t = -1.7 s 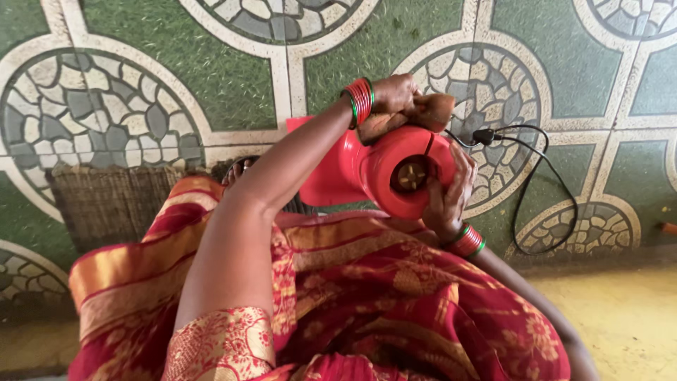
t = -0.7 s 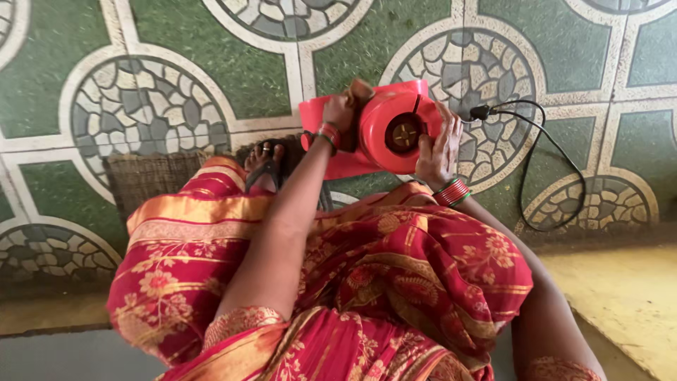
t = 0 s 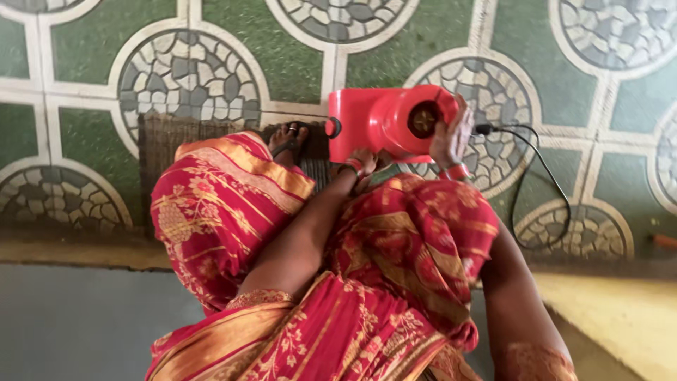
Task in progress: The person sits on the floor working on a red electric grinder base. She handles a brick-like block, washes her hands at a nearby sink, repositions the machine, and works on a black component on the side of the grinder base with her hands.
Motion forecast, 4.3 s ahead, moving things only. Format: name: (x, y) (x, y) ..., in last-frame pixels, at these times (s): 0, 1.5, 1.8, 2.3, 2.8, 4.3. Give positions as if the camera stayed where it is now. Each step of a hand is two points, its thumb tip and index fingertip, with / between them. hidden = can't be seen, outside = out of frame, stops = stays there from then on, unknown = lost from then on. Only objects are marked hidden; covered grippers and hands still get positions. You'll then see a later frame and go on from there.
brown sponge: hidden (454, 171) (459, 171) (439, 124) (441, 90) (440, 151)
left hand: (395, 148)/(381, 154) (464, 144)/(480, 127) (455, 126)/(451, 109) (402, 104)/(392, 88) (409, 98)/(398, 96) (394, 103)/(394, 86)
right hand: (436, 113)/(460, 76) (467, 165)/(476, 145) (460, 158)/(486, 141) (427, 134)/(467, 116) (429, 63)/(426, 41) (433, 143)/(457, 129)

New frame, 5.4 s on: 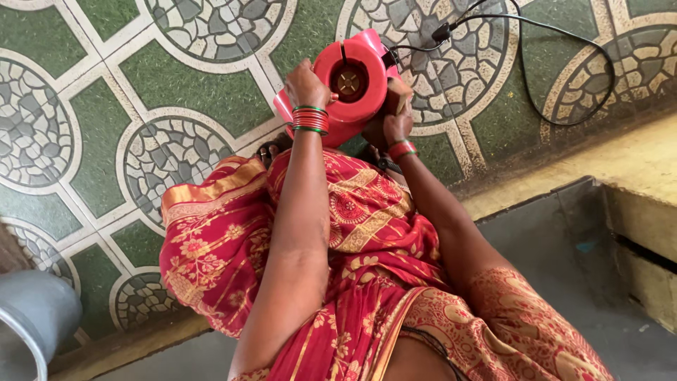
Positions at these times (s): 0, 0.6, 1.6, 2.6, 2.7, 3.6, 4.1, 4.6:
brown sponge: (394, 102) (396, 97) (413, 115) (399, 76) (398, 63) (369, 132) hidden hidden
left hand: (328, 75)/(315, 60) (337, 84)/(320, 69) (350, 84)/(320, 64) (339, 98)/(311, 80) (340, 98)/(310, 80) (341, 87)/(316, 73) (345, 82)/(318, 71) (349, 82)/(319, 69)
right hand: (390, 96)/(413, 63) (388, 94)/(407, 60) (431, 93)/(413, 87) (387, 64)/(400, 45) (388, 55)/(396, 38) (355, 117)/(379, 104) (317, 132)/(326, 124) (276, 133)/(291, 106)

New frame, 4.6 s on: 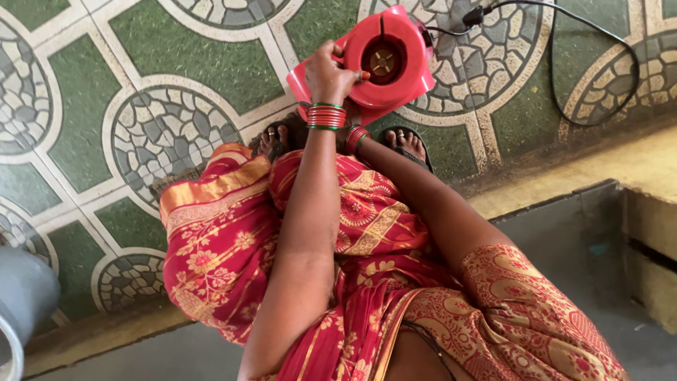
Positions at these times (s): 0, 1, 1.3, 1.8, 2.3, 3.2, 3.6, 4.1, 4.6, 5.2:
brown sponge: hidden hidden hidden (412, 143) (460, 125) (326, 44) (260, 91) (303, 128) (312, 103) (324, 81)
red electric grinder base: (368, 68) (368, 68) (368, 68) (368, 68) (368, 68) (368, 68) (368, 68) (368, 68) (368, 73) (387, 51)
left hand: (377, 63)/(345, 45) (378, 60)/(350, 44) (382, 60)/(350, 41) (384, 61)/(337, 40) (379, 36)/(338, 33) (247, 19)/outside (242, 68)/(216, 44) (304, 113)/(266, 114) (327, 94)/(283, 82) (330, 70)/(293, 60)
right hand: (291, 113)/(308, 84) (295, 131)/(293, 107) (297, 132)/(293, 111) (363, 140)/(375, 139) (458, 111)/(457, 93) outside (363, 26)/outside (417, 90)/(399, 7) (411, 104)/(394, 16) (426, 73)/outside

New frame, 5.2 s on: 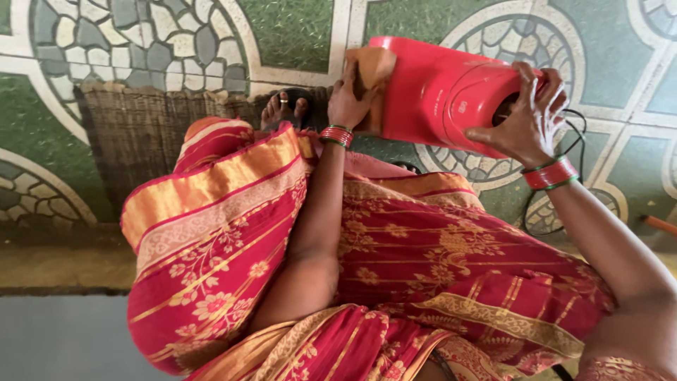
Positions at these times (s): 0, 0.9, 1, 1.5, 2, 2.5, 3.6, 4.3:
brown sponge: (369, 83) (372, 99) (381, 91) (379, 17) (438, 39) (404, 94) (437, 133) (351, 110)
red electric grinder base: (450, 97) (447, 94) (448, 94) (442, 95) (447, 100) (445, 96) (479, 96) (479, 96)
left hand: (384, 77)/(349, 41) (378, 108)/(375, 71) (381, 92)/(377, 55) (382, 15)/(378, 3) (427, 38)/(432, 13) (398, 101)/(407, 68) (436, 107)/(467, 87) (346, 72)/(377, 63)
right hand: (467, 136)/(518, 66) (460, 136)/(515, 69) (459, 136)/(515, 70) (455, 140)/(513, 68) (455, 139)/(515, 76) (443, 130)/(505, 55) (511, 239)/(513, 223) (449, 247)/(455, 237)

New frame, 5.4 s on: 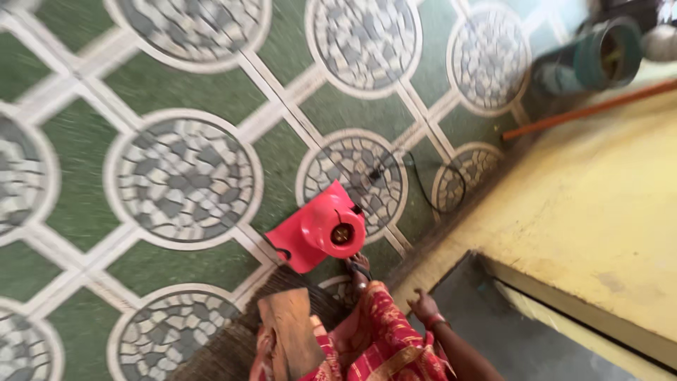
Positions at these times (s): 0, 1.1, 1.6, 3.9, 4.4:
brown sponge: (290, 331) outside outside hidden hidden
left hand: (267, 307)/(284, 291) outside unknown
right hand: (394, 288)/(407, 270) (166, 174)/(206, 156) outside unknown

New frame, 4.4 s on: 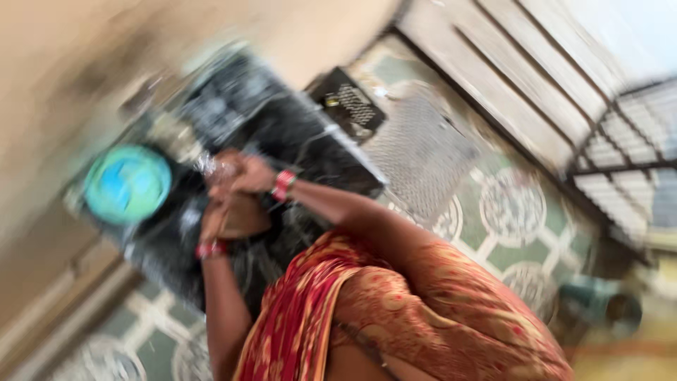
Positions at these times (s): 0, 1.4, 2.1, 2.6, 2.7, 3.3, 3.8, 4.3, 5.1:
brown sponge: (243, 210) (246, 178) (245, 181) (234, 182) (234, 184) (234, 183) (230, 183) (225, 195) (216, 215)
left hand: (237, 180)/(236, 159) (232, 152)/(242, 152) (240, 155)/(237, 141) (212, 139)/(219, 157) (224, 140)/(222, 155) (219, 147)/(221, 155) (243, 170)/(237, 159) (219, 148)/(215, 160) (221, 211)/(226, 195)
right hand: (200, 193)/(184, 159) (215, 153)/(229, 160) (231, 135)/(211, 151) (222, 197)/(197, 182) (219, 206)/(202, 195) (212, 197)/(215, 154) (230, 228)/(240, 217) (215, 192)/(219, 161) (227, 246)/(229, 243)

